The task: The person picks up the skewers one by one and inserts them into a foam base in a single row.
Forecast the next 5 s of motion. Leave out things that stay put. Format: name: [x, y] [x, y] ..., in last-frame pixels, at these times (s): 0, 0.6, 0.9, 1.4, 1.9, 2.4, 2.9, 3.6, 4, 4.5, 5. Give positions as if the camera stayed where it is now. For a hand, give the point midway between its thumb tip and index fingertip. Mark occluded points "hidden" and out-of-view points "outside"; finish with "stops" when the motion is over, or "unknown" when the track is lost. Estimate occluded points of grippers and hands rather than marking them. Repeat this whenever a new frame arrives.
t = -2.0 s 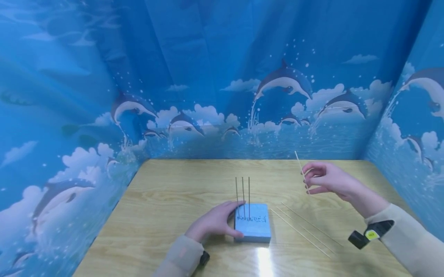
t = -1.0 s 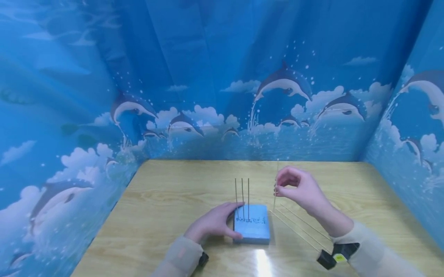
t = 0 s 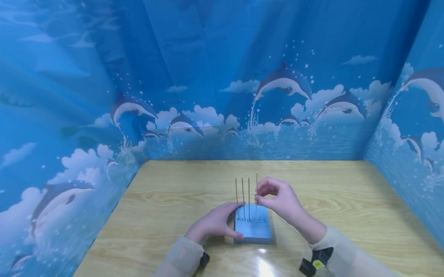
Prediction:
right hand: [255, 197] [255, 198] [254, 200] [254, 201] [254, 201] [252, 201] [259, 197] [290, 185] [298, 189] [305, 199] [309, 211]

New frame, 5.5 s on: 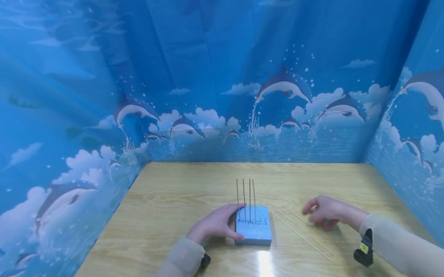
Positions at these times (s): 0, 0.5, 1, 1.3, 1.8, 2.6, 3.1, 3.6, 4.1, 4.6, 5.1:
thin wooden skewer: [314, 227] [314, 227] [314, 227] [313, 227] [313, 227] [316, 208] [305, 185] [298, 174] [289, 180] [273, 188] [264, 197]
right hand: [307, 218] [305, 222] [306, 224] [307, 224] [309, 223] [311, 200] [304, 189] [298, 180] [287, 182] [272, 191] [264, 197]

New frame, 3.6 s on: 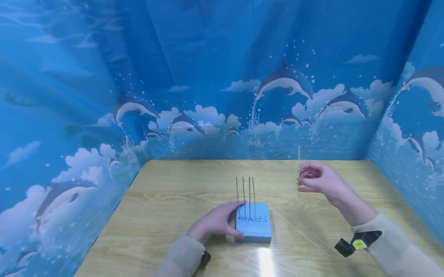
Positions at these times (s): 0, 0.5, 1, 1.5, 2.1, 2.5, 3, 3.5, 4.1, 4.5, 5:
thin wooden skewer: [298, 172] [289, 178] [273, 186] [264, 195] [262, 198] stops
right hand: [298, 178] [287, 180] [272, 189] [264, 195] [261, 198] [260, 199] [260, 200] [259, 200] [259, 201] [264, 197] [285, 183]

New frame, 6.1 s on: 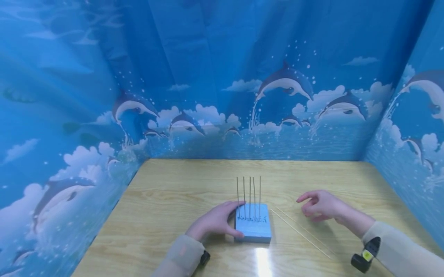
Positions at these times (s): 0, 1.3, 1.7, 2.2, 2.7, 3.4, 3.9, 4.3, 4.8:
thin wooden skewer: [305, 231] [305, 231] [305, 231] [305, 231] [306, 229] [310, 213] [303, 197] [300, 179] [298, 173]
right hand: [301, 208] [300, 225] [300, 226] [301, 226] [302, 224] [302, 203] [297, 189] [298, 180] [298, 172]

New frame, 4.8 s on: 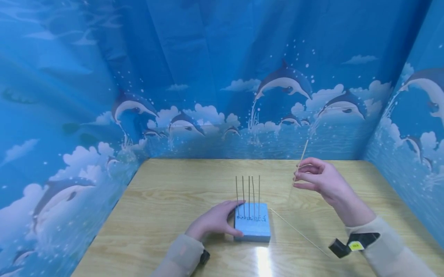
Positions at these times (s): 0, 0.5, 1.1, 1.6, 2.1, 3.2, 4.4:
thin wooden skewer: [297, 172] [290, 174] [272, 186] [267, 194] [266, 196] stops
right hand: [297, 171] [287, 175] [270, 189] [267, 195] [265, 196] [263, 199] [264, 200]

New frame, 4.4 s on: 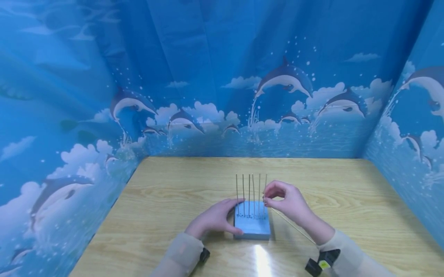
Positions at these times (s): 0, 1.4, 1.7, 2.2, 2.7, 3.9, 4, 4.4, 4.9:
thin wooden skewer: [299, 231] [299, 231] [299, 231] [299, 231] [299, 231] [300, 230] [300, 230] [302, 229] [307, 211]
right hand: [264, 198] [293, 197] [295, 204] [299, 213] [297, 219] [297, 227] [298, 226] [300, 225] [303, 206]

